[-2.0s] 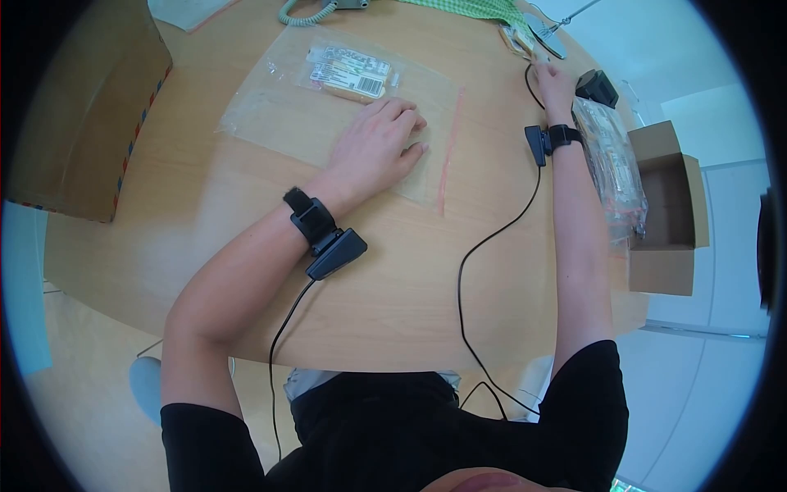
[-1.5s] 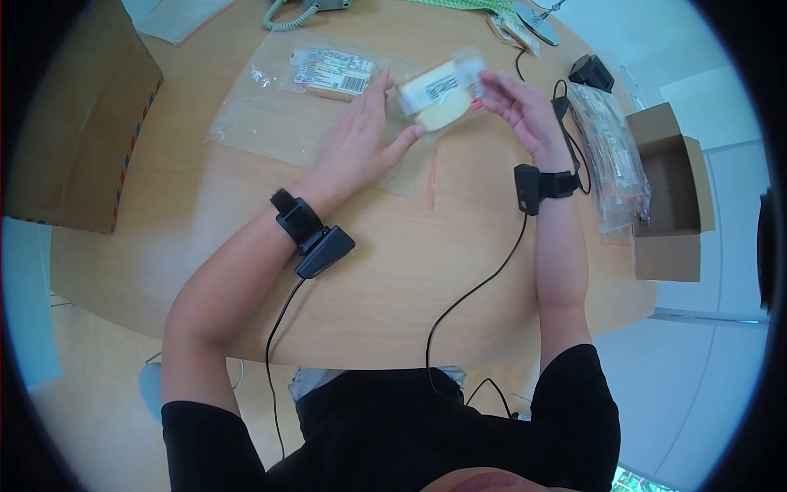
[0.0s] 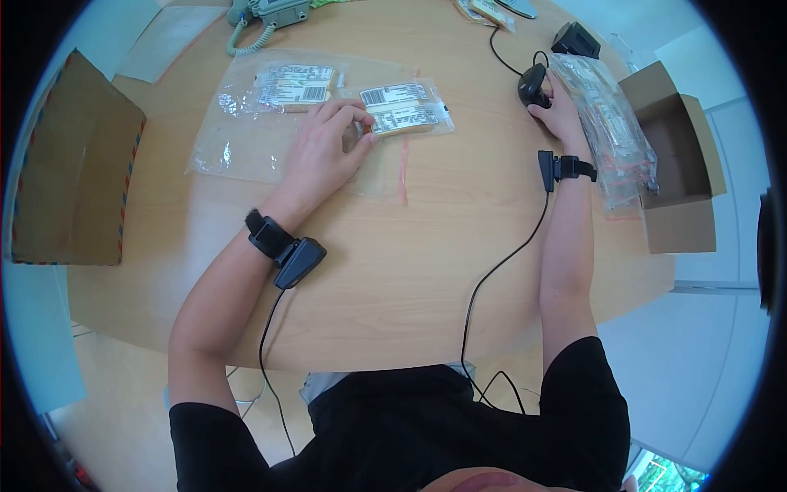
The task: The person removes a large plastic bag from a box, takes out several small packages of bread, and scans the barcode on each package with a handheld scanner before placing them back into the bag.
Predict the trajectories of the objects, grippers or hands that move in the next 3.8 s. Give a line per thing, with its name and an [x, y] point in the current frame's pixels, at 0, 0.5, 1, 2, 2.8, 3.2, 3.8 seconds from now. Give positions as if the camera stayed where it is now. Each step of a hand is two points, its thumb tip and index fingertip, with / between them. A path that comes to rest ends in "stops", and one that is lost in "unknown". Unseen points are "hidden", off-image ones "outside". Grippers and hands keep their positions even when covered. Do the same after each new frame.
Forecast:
small wrapped bread slice: [402, 108] [405, 118] [405, 112] [408, 120] [451, 112] [434, 126] [387, 101]
black handheld barcode scanner: [534, 86] [423, 94] [494, 69] [486, 72] stops
left hand: [370, 137]/[365, 123] [368, 133]/[368, 119] [367, 135]/[367, 122] [355, 132]/[361, 115] [364, 136]/[356, 126] [355, 114]/[350, 110] [359, 120]/[353, 115]
right hand: [529, 107]/[548, 70] [439, 123]/[419, 65] [491, 91]/[502, 50] [441, 130]/[443, 90] [479, 89]/[477, 88] [448, 95]/[449, 97] [403, 139]/[390, 118]

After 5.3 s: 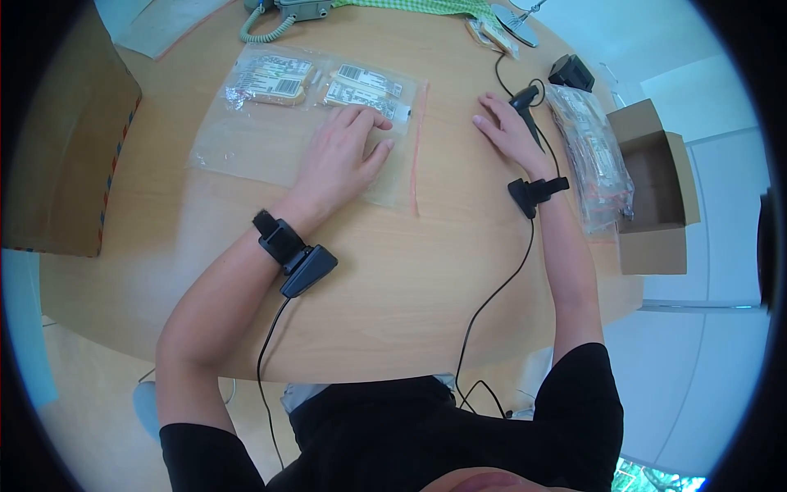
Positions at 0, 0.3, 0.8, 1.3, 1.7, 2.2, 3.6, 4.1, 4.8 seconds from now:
small wrapped bread slice: [498, 36] [498, 36] [498, 36] [483, 29] [447, 52] [450, 81] [423, 129] [418, 130] [414, 130]
small wrapped bread slice: [483, 36] [483, 36] [483, 36] [466, 32] [425, 55] [432, 89] [433, 81] stops
black handheld barcode scanner: [526, 106] [526, 106] [526, 106] [526, 106] [526, 106] [526, 106] [546, 110] [531, 106] [469, 92]
left hand: [384, 144]/[381, 127] [383, 144]/[379, 128] [381, 142]/[377, 127] [381, 140]/[377, 127] [384, 143]/[379, 128] [385, 144]/[382, 129] [394, 145]/[397, 104] [393, 145]/[386, 99] [393, 143]/[380, 94]
right hand: [477, 119]/[483, 100] [474, 88]/[489, 71] [452, 51]/[493, 28] [450, 52]/[464, 35] [434, 103]/[437, 73] [462, 108]/[465, 73] [523, 94]/[541, 83] [522, 117]/[538, 101] [477, 122]/[470, 71]

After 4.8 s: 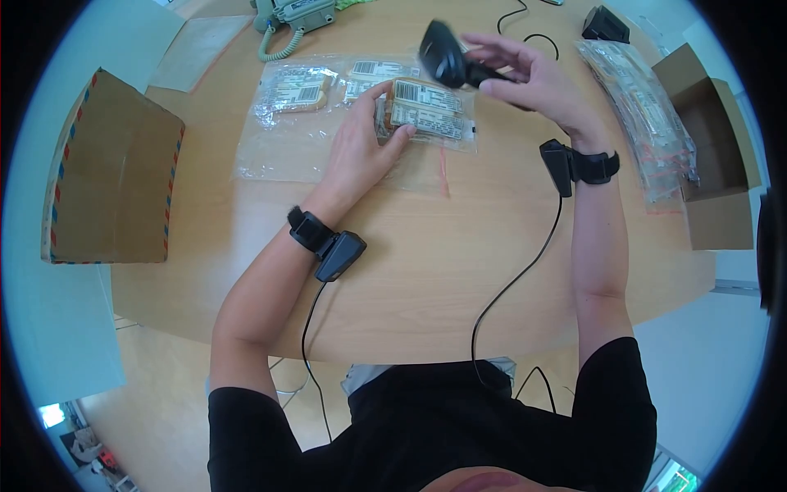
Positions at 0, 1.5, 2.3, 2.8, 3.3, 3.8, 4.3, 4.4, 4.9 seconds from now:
small wrapped bread slice: [427, 111] [469, 62] [410, 143] [324, 133] [300, 145] [280, 141] stops
small wrapped bread slice: [450, 59] [450, 59] [450, 59] [450, 59] [450, 59] [450, 59] [448, 61] [448, 62] [463, 68]
black handheld barcode scanner: [455, 61] [523, 65] stops
large clear plastic zip bag: [342, 123] [342, 123] [330, 124] [321, 125] [315, 123] [310, 126] [330, 113] [336, 119] [336, 119]
left hand: [411, 127]/[387, 83] [412, 144]/[399, 120] [395, 115]/[386, 111] [389, 113]/[376, 107] [385, 112]/[376, 105] [385, 109]/[376, 100] [407, 131]/[398, 118] [413, 138]/[399, 120] [410, 125]/[399, 112]
right hand: [485, 90]/[467, 40] [500, 62]/[495, 55] [424, 124]/[417, 119] [384, 114]/[368, 105] [395, 160]/[375, 140] [367, 149]/[353, 133] [452, 102]/[454, 58] [453, 102]/[456, 59] [481, 71]/[473, 61]

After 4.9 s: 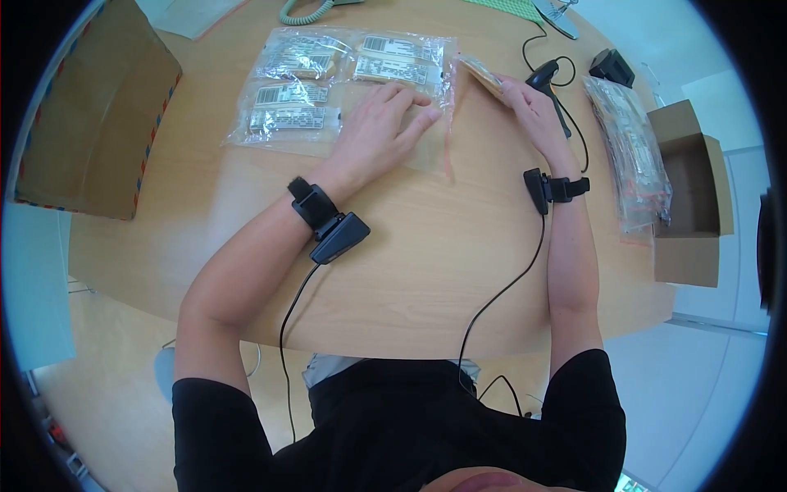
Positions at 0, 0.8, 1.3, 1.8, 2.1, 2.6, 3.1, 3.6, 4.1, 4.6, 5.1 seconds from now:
small wrapped bread slice: [484, 77] [467, 113] [450, 76] [423, 86] [420, 86] [413, 82] [428, 79] [484, 100] [494, 115] [435, 118] [381, 112]
black handheld barcode scanner: [544, 84] [544, 84] [544, 88] [535, 74] [493, 84] [526, 77] [523, 83] [532, 82] stops
left hand: [434, 118]/[421, 103] [420, 122]/[442, 69] [430, 97]/[415, 111] [426, 90]/[407, 120] [420, 92]/[403, 118] [413, 92]/[394, 119] [424, 103]/[404, 123] [446, 133]/[418, 115] [415, 107]/[405, 104] [423, 108]/[412, 104] [424, 113]/[413, 110]
right hand: [506, 85]/[497, 74] [510, 78]/[488, 103] [544, 95]/[563, 79] [545, 96]/[544, 66] [525, 119]/[508, 71] [522, 100]/[537, 69] [522, 90]/[542, 65] [517, 91]/[511, 93] [519, 93]/[512, 102] [466, 119]/[461, 129] [432, 120]/[450, 136]

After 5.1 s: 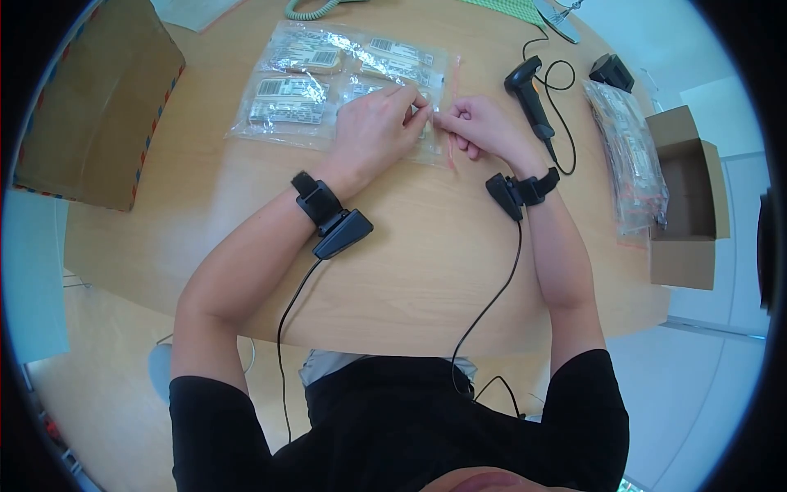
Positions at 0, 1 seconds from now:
large clear plastic zip bag: [348, 91] [375, 86]
right hand: [435, 118]/[452, 134] [415, 67]/[412, 83]

